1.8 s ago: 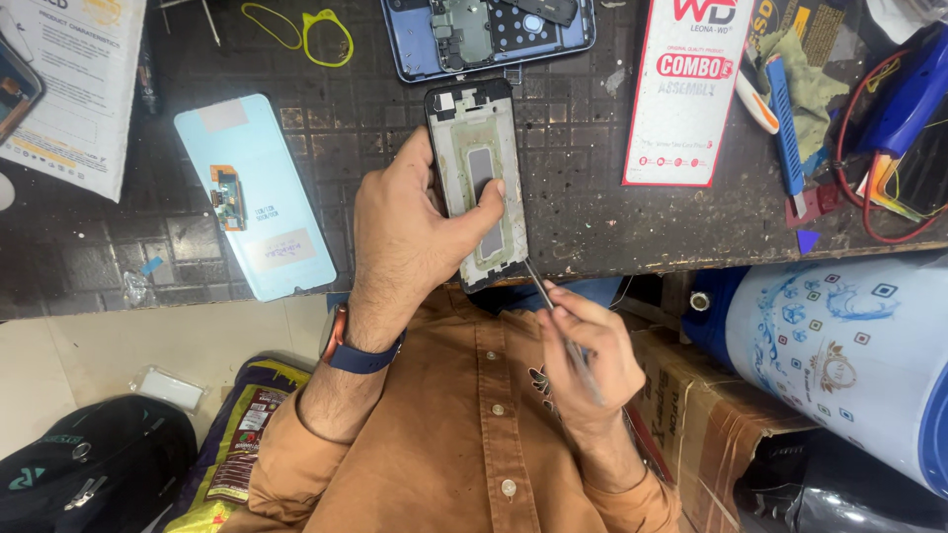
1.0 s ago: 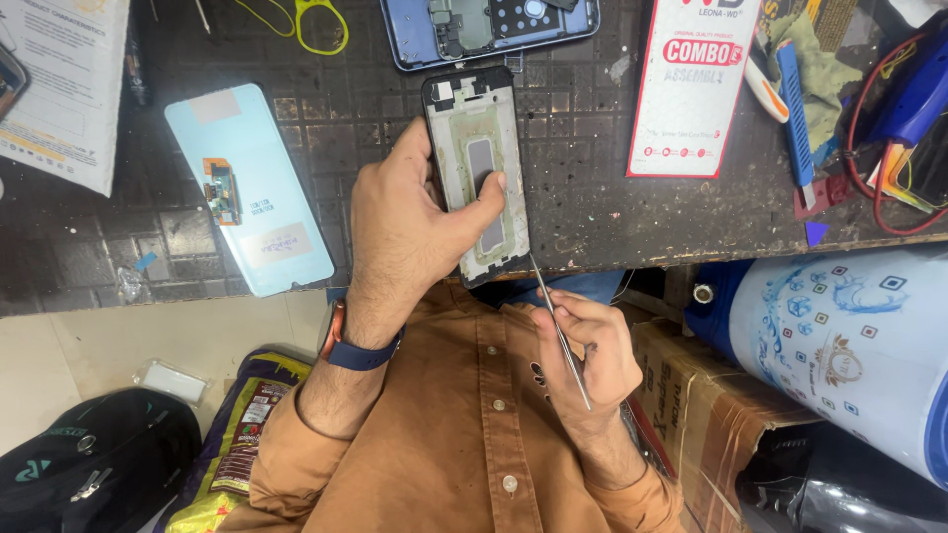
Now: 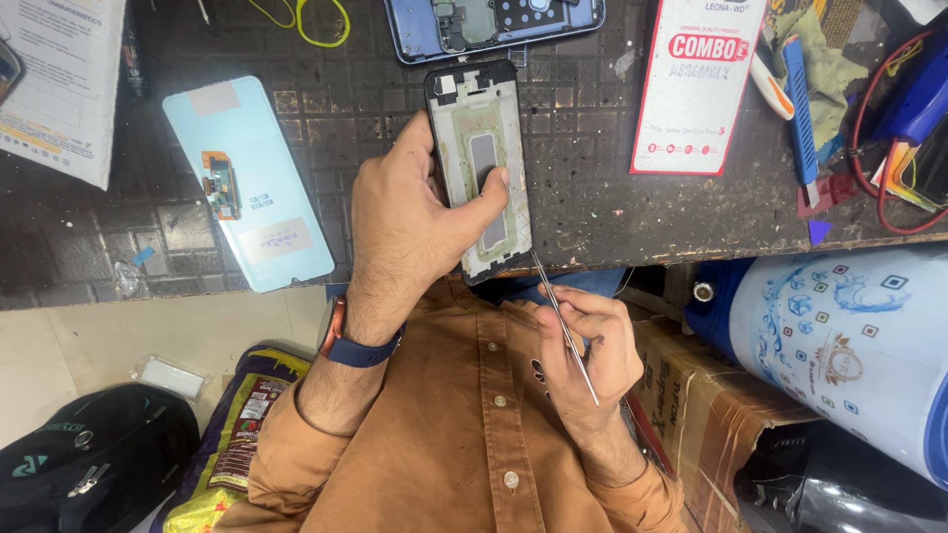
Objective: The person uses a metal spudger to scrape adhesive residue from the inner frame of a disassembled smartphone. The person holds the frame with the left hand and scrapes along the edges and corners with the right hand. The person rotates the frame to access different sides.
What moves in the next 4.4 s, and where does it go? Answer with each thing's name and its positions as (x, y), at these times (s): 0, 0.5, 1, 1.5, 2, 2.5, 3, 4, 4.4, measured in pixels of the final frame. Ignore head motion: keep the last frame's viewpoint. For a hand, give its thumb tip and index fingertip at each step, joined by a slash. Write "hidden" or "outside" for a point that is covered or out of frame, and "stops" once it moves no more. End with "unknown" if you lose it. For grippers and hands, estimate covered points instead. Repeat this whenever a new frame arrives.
flat metal spudger: (566, 327) (565, 328) (564, 328) (565, 322) (566, 319) (566, 318) (562, 318) (561, 311) (560, 292)
right hand: (541, 302)/(570, 317) (542, 303)/(565, 316) (543, 304)/(569, 318) (540, 298)/(562, 290) (541, 292)/(563, 290) (542, 289)/(562, 294) (539, 291)/(562, 294) (540, 272)/(560, 283) (541, 258)/(562, 270)

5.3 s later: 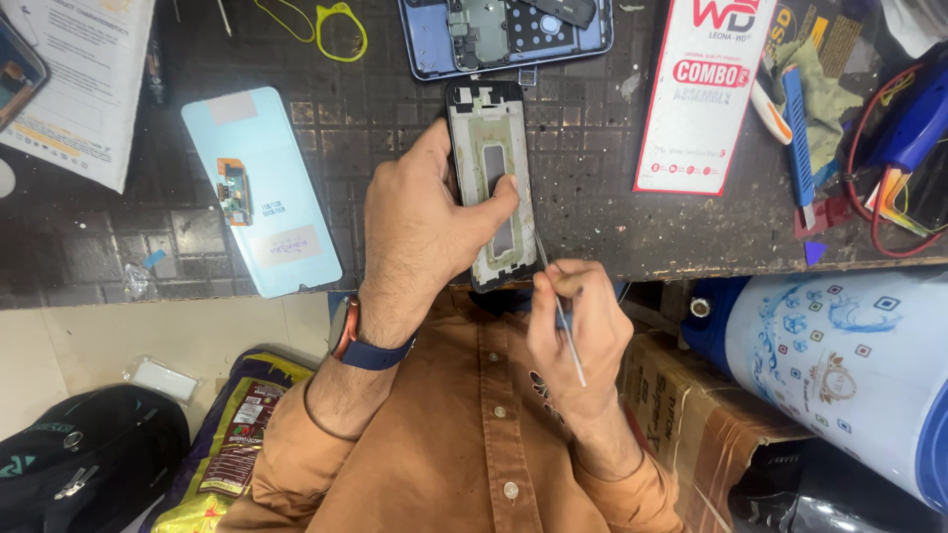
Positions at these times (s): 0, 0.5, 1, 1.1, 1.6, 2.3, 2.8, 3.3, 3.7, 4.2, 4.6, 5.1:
flat metal spudger: (560, 308) (559, 279) (566, 290) (561, 269) (564, 291) (573, 280) (566, 285) (564, 257) (565, 262) (566, 254) (570, 234) (569, 259)
right hand: (542, 266)/(561, 281) (543, 250)/(563, 263) (546, 247)/(562, 259) (545, 240)/(563, 257) (545, 239)/(564, 256) (548, 234)/(562, 246) (544, 233)/(559, 242) (539, 222)/(557, 232) (542, 218)/(558, 225) (541, 202)/(558, 214) stops

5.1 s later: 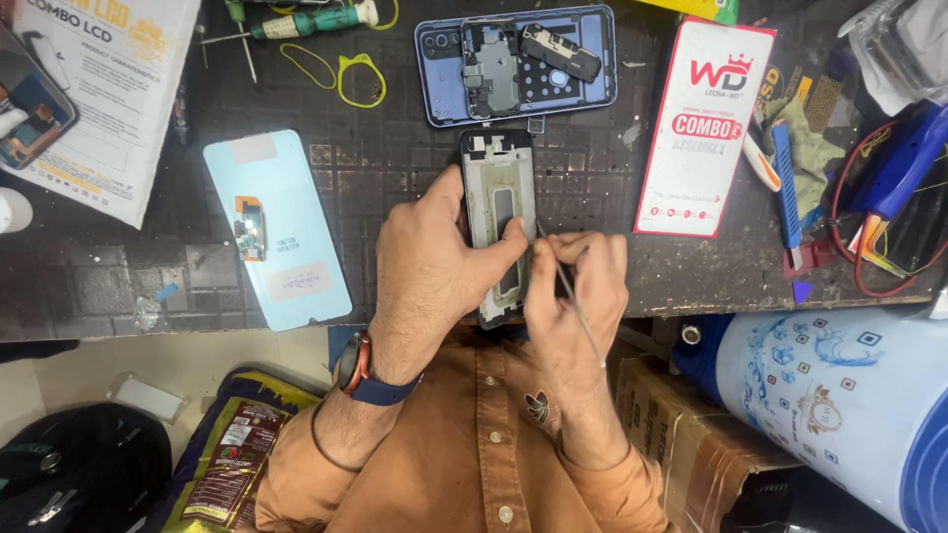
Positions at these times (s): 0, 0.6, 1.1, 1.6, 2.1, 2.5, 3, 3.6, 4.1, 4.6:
flat metal spudger: (569, 293) (570, 291) (578, 293) (561, 247) (560, 237) (639, 240) (679, 208) (658, 251) (613, 299) (587, 318)
right hand: (541, 231)/(557, 245) (537, 230)/(556, 245) (545, 237)/(559, 248) (532, 204)/(545, 203) (557, 187)/(568, 199) (614, 187)/(628, 204) (656, 221)/(652, 205) (596, 247)/(618, 231) (566, 267)/(594, 266) (549, 273)/(574, 285)

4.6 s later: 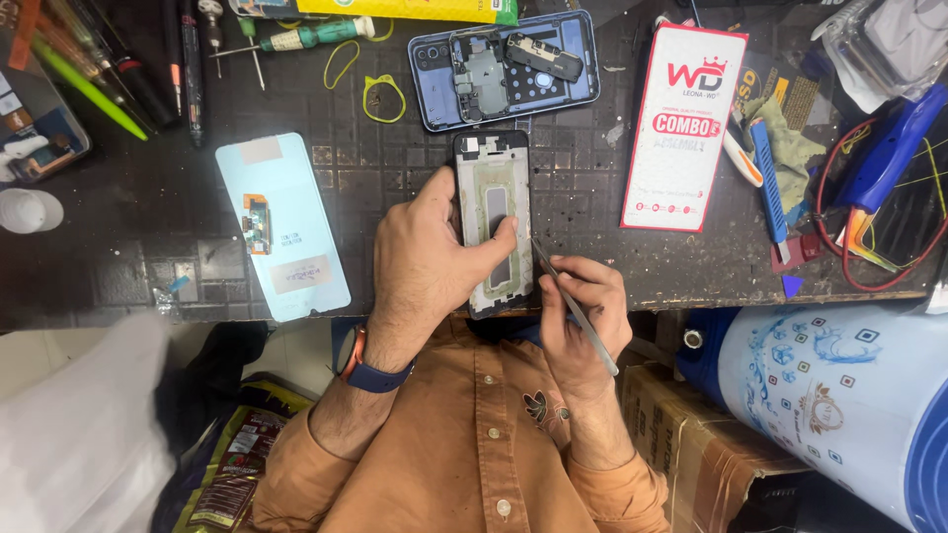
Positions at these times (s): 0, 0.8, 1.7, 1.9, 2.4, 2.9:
flat metal spudger: (575, 308) (561, 304) (561, 271) (570, 243) (584, 180) (579, 186)
left hand: (511, 223)/(477, 201) (508, 222)/(477, 200) (511, 218)/(477, 196) (509, 219)/(469, 205) (518, 218)/(466, 153) (609, 301)/(571, 180)
right hand: (544, 273)/(567, 283) (540, 265)/(556, 276) (541, 238)/(553, 245) (544, 209)/(563, 210) (564, 219)/(587, 192) (606, 278)/(568, 226)

